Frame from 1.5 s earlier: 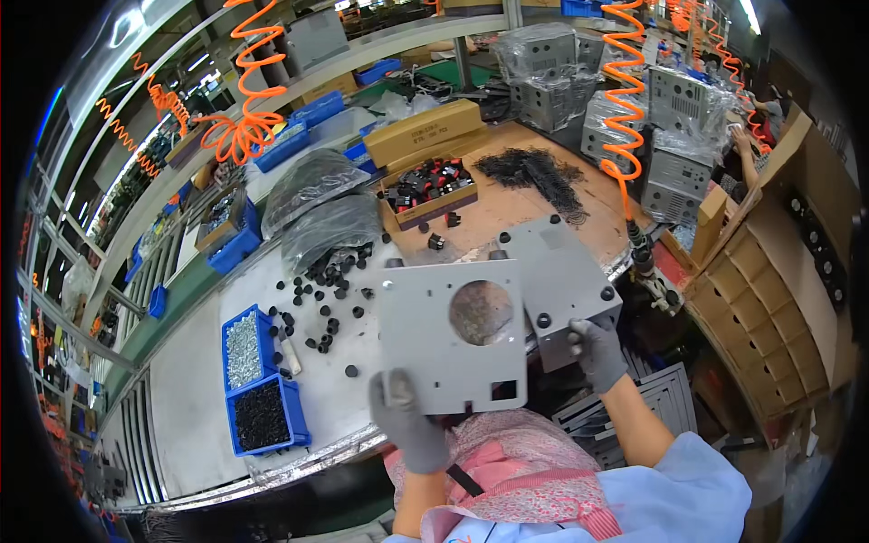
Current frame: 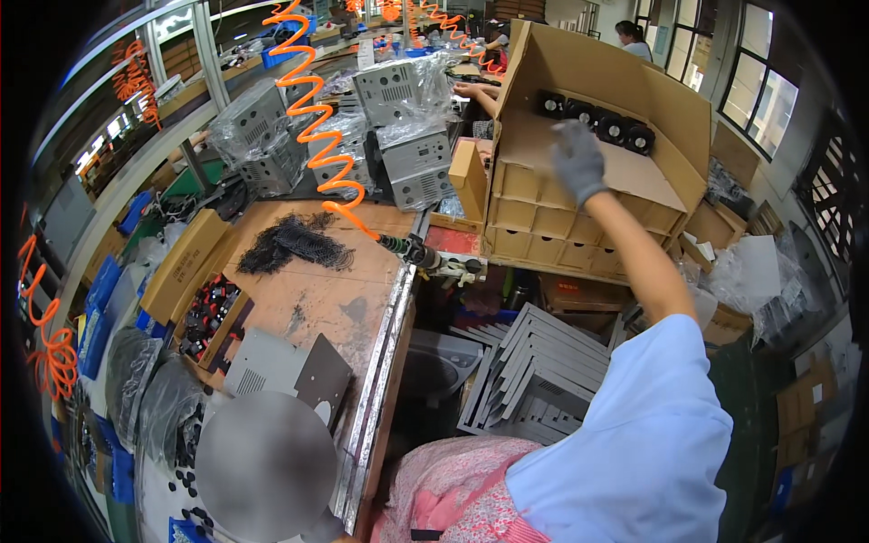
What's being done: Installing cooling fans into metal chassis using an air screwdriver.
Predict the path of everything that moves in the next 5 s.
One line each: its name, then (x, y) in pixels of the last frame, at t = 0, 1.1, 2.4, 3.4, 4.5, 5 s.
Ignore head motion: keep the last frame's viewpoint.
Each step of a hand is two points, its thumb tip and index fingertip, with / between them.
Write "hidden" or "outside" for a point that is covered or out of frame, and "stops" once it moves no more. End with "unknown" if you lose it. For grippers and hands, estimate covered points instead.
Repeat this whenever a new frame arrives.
grey metal chassis panel: hidden (241, 450) (255, 475) stops
black cooling fan with red wire: hidden hidden (403, 415) (409, 472) (396, 452) (411, 455)
black cooling fan with red wire: hidden hidden (383, 438) (410, 493) (388, 474) (396, 478)
left hand: (281, 448)/(265, 450) (274, 458)/(258, 454) (403, 457)/(377, 421) (412, 486)/(375, 455) (418, 475)/(361, 444) (430, 482)/(372, 445)
right hand: (557, 147)/(554, 130) (576, 113)/(578, 99) (416, 440)/(384, 398) (394, 471)/(365, 467) (395, 450)/(366, 436) (405, 459)/(376, 448)

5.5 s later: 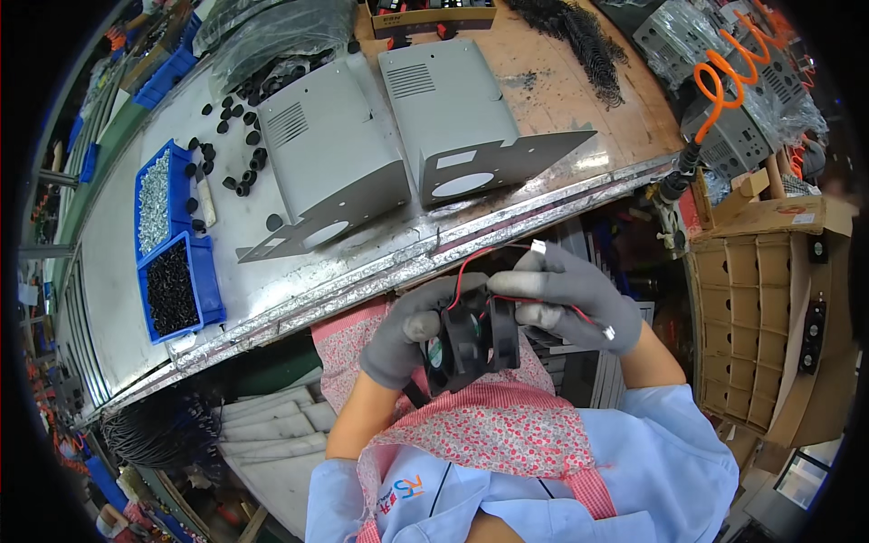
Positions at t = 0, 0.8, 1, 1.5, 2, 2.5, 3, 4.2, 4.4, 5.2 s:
black cooling fan with red wire: (500, 333) (523, 108) (483, 114) (466, 95) (478, 134) (465, 184) stops
black cooling fan with red wire: (455, 346) (373, 321) (391, 320) (393, 317) (397, 307) (397, 293) (240, 340) (336, 219) (328, 225) (325, 232)
left hand: (428, 323)/(482, 284) (334, 288)/(396, 251) (350, 290)/(403, 252) (349, 296)/(397, 262) (353, 293)/(397, 255) (367, 302)/(358, 240) (191, 333)/(263, 244) (363, 173)/(382, 164) (350, 174)/(373, 166) (247, 201)/(277, 174)
right hand: (519, 309)/(496, 281) (573, 144)/(583, 85) (512, 124)/(502, 90) (528, 109)/(488, 77) (523, 138)/(489, 122) (469, 114)/(429, 105) (360, 415)/(285, 406) (679, 200)/(681, 179) (671, 208)/(674, 190) (601, 105)/(623, 86)

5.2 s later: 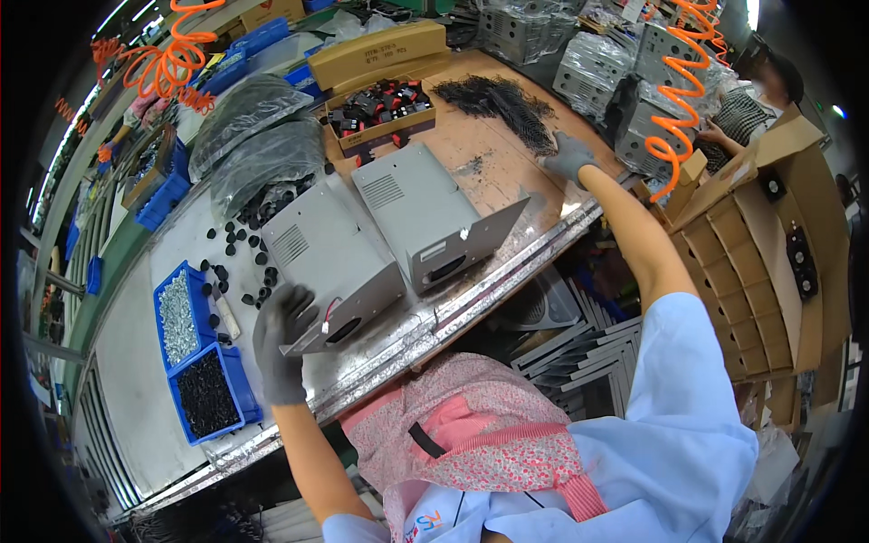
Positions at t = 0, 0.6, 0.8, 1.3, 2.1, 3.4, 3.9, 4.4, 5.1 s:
black wire fan guard: (546, 147) (549, 180) (525, 253) (497, 269) (470, 266) stops
black wire fan guard: (546, 147) (549, 181) (525, 253) (497, 269) (348, 360) (341, 347) stops
air screwdriver: (618, 210) (618, 210) (618, 210) (618, 210) (624, 221) (487, 341) (473, 331) (466, 351) (408, 363)
left hand: (273, 311)/(290, 288) (280, 396)/(290, 372) (289, 389)/(296, 369) (336, 395)/(342, 381) (341, 377)/(333, 370) (468, 253)/(423, 214) (488, 237)/(445, 247) (484, 215)/(449, 210) (409, 291)/(403, 275)
right hand: (541, 162)/(555, 137) (536, 194)/(563, 169) (523, 265)/(530, 225) (503, 292)/(493, 246) (610, 225)/(614, 198) (499, 362)/(501, 310) (490, 352)/(491, 305) (489, 367)/(483, 317) (440, 382)/(432, 332)

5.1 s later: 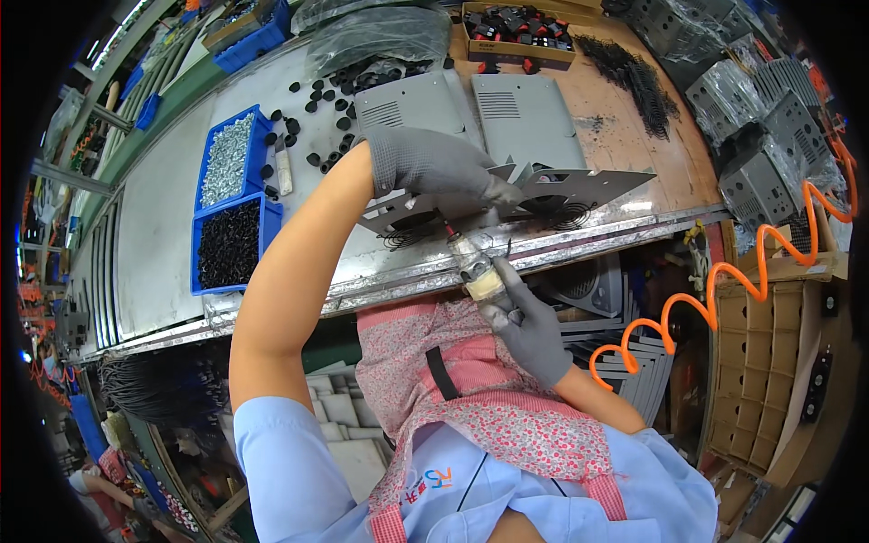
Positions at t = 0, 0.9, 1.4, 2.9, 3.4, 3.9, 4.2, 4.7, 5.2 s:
air screwdriver: (481, 278) (502, 304) (496, 302) (500, 302) (503, 325) (518, 323) (526, 322) (591, 299) (609, 283)
handful of black screws: hidden (225, 246) (226, 234) (341, 311) (428, 274) (446, 272) (450, 271) (471, 267) hidden
left hand: (507, 206)/(498, 190) (234, 242)/(215, 233) (240, 221)/(231, 234) (318, 293)/(335, 276) (407, 245)/(437, 255) (428, 240)/(455, 251) (439, 242)/(458, 255) (474, 230)/(494, 238) (507, 245)/(515, 245)
right hand: (488, 312)/(501, 259) (513, 328)/(520, 282) (509, 327)/(515, 282) (505, 328)/(510, 283) (502, 356)/(508, 299) (512, 355)/(519, 300) (520, 351)/(521, 298) (584, 329)/(590, 289) (600, 311)/(607, 280)

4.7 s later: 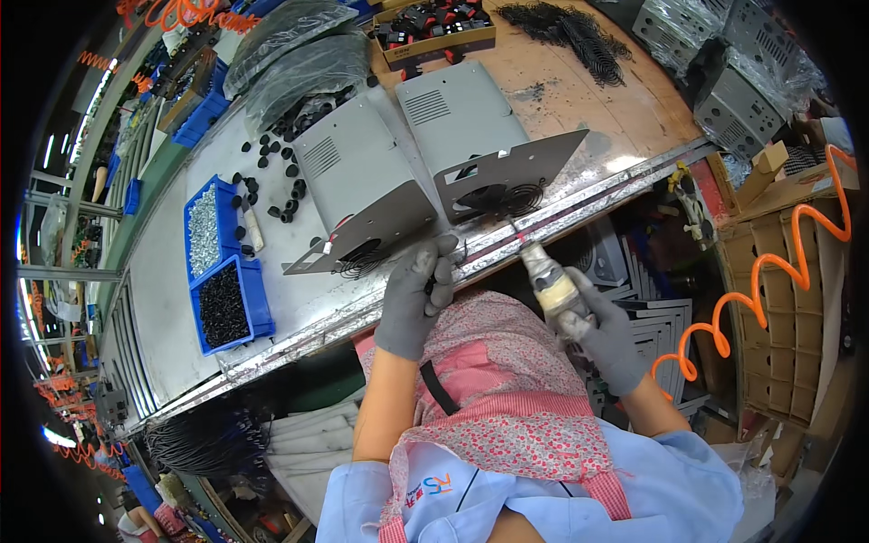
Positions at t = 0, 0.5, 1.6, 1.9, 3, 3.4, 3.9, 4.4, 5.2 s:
grey metal chassis panel: (478, 145) (478, 145) (478, 145) (478, 142) (469, 137) (469, 137) (502, 141) stops
black cooling fan with red wire: (481, 198) (481, 198) (481, 198) (481, 198) (479, 188) (474, 186) (526, 184) stops
air screwdriver: (554, 289) (579, 265) (564, 268) (558, 274) (569, 299) (563, 290) (608, 268) (611, 262) (609, 257)
left hand: (422, 245)/(451, 245) (459, 251)/(474, 247) (382, 236)/(418, 228) (405, 123)/(408, 124) (501, 173)/(495, 173) (497, 162)/(492, 180) (538, 166)/(539, 180) (533, 162)/(534, 174) (540, 162)/(539, 174)
right hand: (564, 318)/(568, 272) (585, 293)/(589, 257) (570, 300)/(580, 248) (563, 305)/(574, 256) (569, 328)/(587, 284) (563, 315)/(577, 276) (605, 290)/(621, 253) (611, 286)/(625, 242) (628, 261)/(623, 239)

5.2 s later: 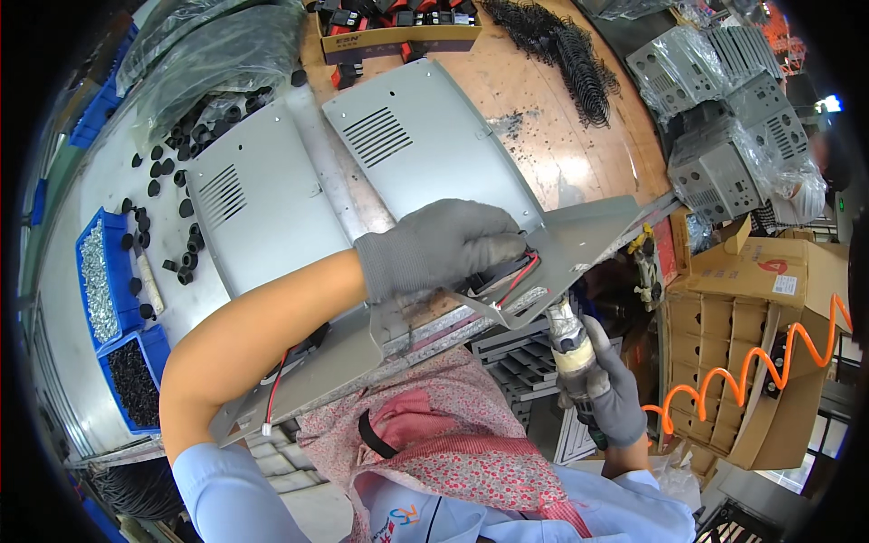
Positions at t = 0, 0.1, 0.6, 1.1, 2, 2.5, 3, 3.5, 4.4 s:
air screwdriver: (573, 353) (572, 352) (563, 339) (546, 366) (503, 395) (494, 400) (497, 398) (489, 399) (505, 315)
left hand: (523, 252)/(509, 250) (519, 254)/(509, 249) (178, 193)/(197, 127) (387, 323)/(427, 308) (398, 321)/(426, 305) (394, 332)/(425, 315) (396, 322)/(419, 307) (400, 334)/(427, 322) (462, 281)/(450, 247)
right hand: (599, 379)/(585, 323) (600, 376)/(581, 323) (576, 361)/(574, 308) (556, 393)/(554, 340) (520, 420)/(512, 368) (511, 425)/(504, 372) (514, 422)/(508, 369) (507, 425)/(497, 370) (528, 326)/(520, 289)

